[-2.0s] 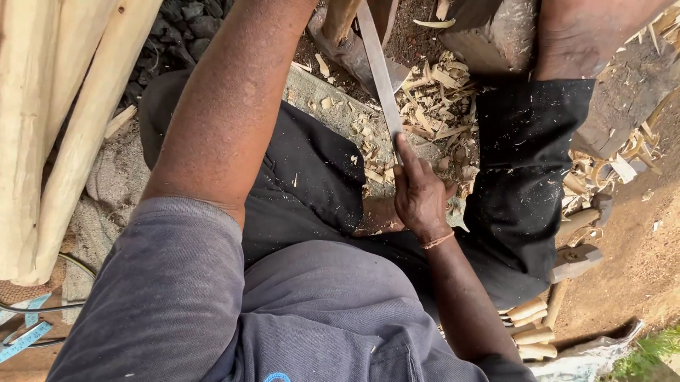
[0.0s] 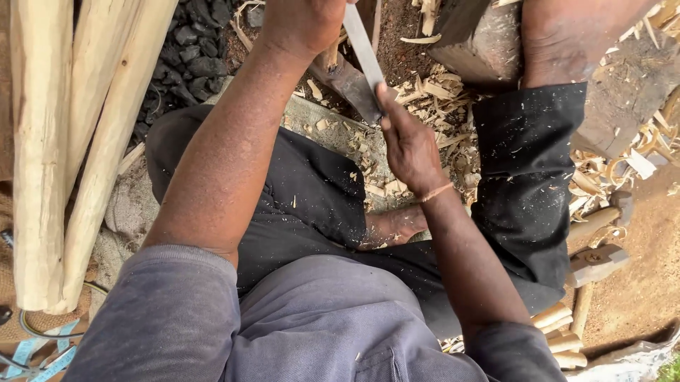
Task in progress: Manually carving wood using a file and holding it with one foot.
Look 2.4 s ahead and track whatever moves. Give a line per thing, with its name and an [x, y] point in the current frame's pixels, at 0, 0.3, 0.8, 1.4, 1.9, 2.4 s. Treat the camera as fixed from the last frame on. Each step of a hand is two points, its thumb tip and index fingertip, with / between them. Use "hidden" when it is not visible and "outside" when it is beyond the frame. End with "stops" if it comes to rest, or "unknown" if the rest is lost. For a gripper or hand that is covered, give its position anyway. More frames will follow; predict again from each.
flat metal file with handle: [367, 58] [374, 64] [368, 50] [370, 83] [377, 83] [378, 79]
right hand: [384, 125]/[382, 94] [389, 123]/[385, 92] [384, 108]/[380, 77] [395, 150]/[391, 123] [403, 154]/[397, 126] [401, 138]/[395, 109]

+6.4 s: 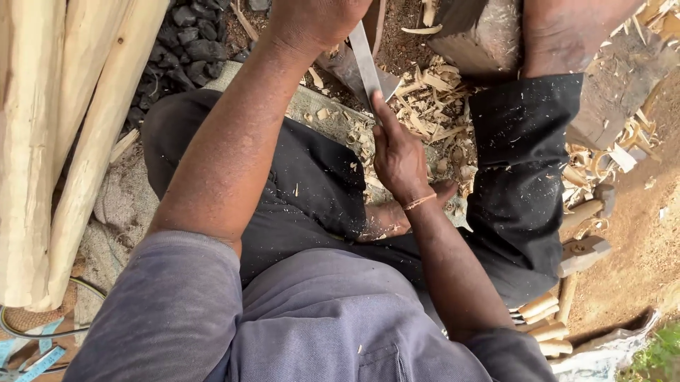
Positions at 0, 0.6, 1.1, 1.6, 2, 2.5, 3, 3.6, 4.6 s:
flat metal file with handle: [367, 69] [369, 94] [371, 91] [367, 73] [370, 80] [374, 51] [373, 36] [366, 82] [362, 74]
small axe with brown wooden handle: hidden hidden [340, 62] [341, 55] outside outside outside outside hidden
right hand: [378, 134]/[381, 100] [376, 154]/[380, 121] [385, 147]/[385, 115] [389, 134]/[383, 105] [392, 133]/[389, 103] [395, 114]/[391, 82] [393, 94]/[387, 62] [385, 142]/[383, 113] [371, 133]/[372, 100]

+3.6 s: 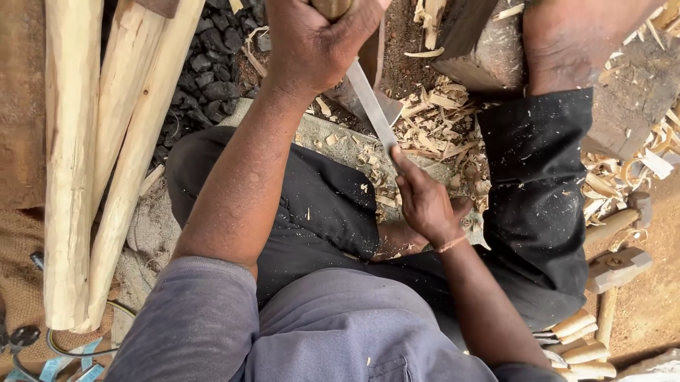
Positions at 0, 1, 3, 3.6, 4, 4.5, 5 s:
flat metal file with handle: [375, 114] [372, 103] [382, 96] [382, 63] [384, 60] [379, 72] [374, 100]
small axe with brown wooden handle: [331, 8] hidden hidden hidden [341, 83] outside outside
right hand: [397, 169]/[393, 142] [384, 159]/[383, 127] [395, 155]/[395, 123] [400, 127]/[399, 95] [403, 124]/[397, 94] [403, 131]/[394, 98] [400, 154]/[392, 125]

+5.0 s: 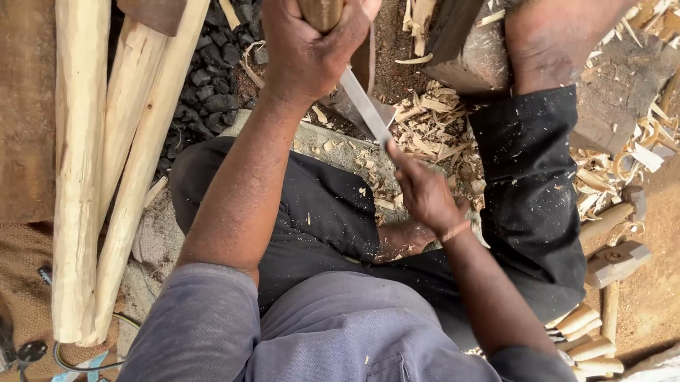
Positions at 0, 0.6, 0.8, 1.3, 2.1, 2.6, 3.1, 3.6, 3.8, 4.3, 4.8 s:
flat metal file with handle: [370, 114] [370, 104] [371, 103] [369, 124] [398, 102] [535, 141] [523, 149] [495, 155] [484, 155] [455, 151] [462, 161]
small axe with brown wooden handle: [321, 14] [336, 97] [335, 91] [325, 16] outside [248, 82] [235, 139] [301, 145] [325, 160] [345, 157] [365, 192]
left hand: [362, 5]/[316, 43] [362, 23]/[343, 51] [360, 8]/[339, 40] [364, 4]/[321, 42] [362, 17]/[335, 28] [331, 101]/[311, 101] [100, 72]/[127, 90] [125, 133]/[147, 132] [144, 185]/[169, 169] [170, 194]/[173, 184] [306, 182]/[284, 163]
right hand: [396, 164]/[388, 137] [388, 162]/[384, 133] [390, 162]/[387, 133] [392, 170]/[385, 142] [421, 164]/[430, 126] [490, 189]/[522, 159] [488, 193]/[518, 164] [464, 195]/[499, 163] [451, 197]/[490, 163] [429, 198]/[463, 160] [432, 202]/[463, 161]

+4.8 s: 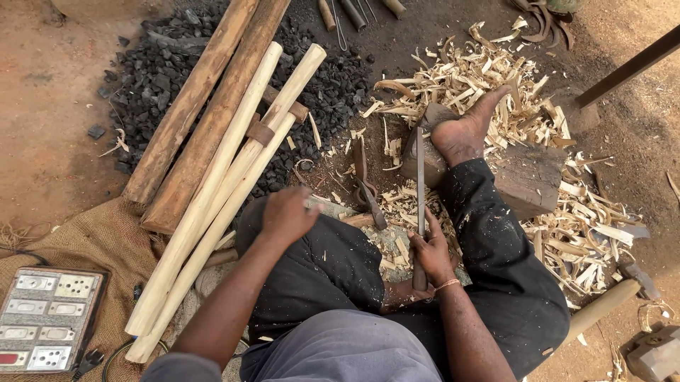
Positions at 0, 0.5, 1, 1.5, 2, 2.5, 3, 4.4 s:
flat metal file with handle: [421, 202] [413, 208] [405, 189] [384, 199] [378, 203] [380, 194] [378, 192] [387, 189]
thick pale peeled wooden stick: [212, 180] [212, 180] [212, 180] [212, 180] [212, 180] [212, 180] [212, 180] [201, 168]
left hand: [316, 209]/[304, 199] [349, 224]/[346, 221] [345, 228]/[342, 224] [341, 140]/[337, 144] [348, 145]/[344, 146] [347, 143]/[339, 138] [277, 115]/[259, 106] [196, 189]/[173, 170]
right hand: [407, 233]/[424, 205] [412, 232]/[413, 209] [401, 237]/[406, 206] [393, 218]/[390, 204] [385, 224]/[384, 207] [384, 221]/[388, 201] [382, 218]/[387, 197] [387, 218]/[394, 193]

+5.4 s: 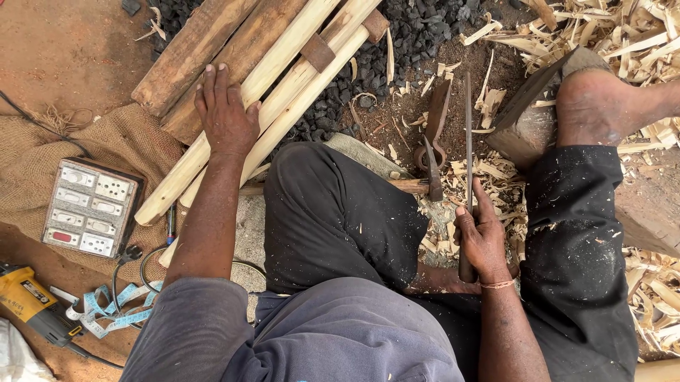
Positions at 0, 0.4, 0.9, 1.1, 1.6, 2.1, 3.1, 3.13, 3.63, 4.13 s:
flat metal file with handle: [469, 173] [472, 174] [475, 171] [475, 171] [473, 172] [469, 170] [469, 166] [470, 166] [476, 170] [492, 173]
thick pale peeled wooden stick: [253, 88] [231, 75] [202, 48] [205, 56] [212, 45] stops
left hand: [257, 104]/[235, 86] [238, 98]/[210, 72] [249, 4]/[242, 0] [268, 30]/outside [281, 61]/[304, 25] [321, 81]/[317, 49] [334, 83]/[330, 41] [338, 84]/[335, 40] [350, 84]/[358, 55] [423, 70]/[415, 59]
right hand: [457, 210]/[477, 180] [459, 210]/[480, 179] [462, 212]/[483, 180] [460, 211]/[481, 180] [460, 211]/[480, 179] [456, 209]/[477, 177] [456, 208]/[479, 177] [457, 208]/[479, 177] [462, 208]/[483, 175] [485, 218]/[493, 187]

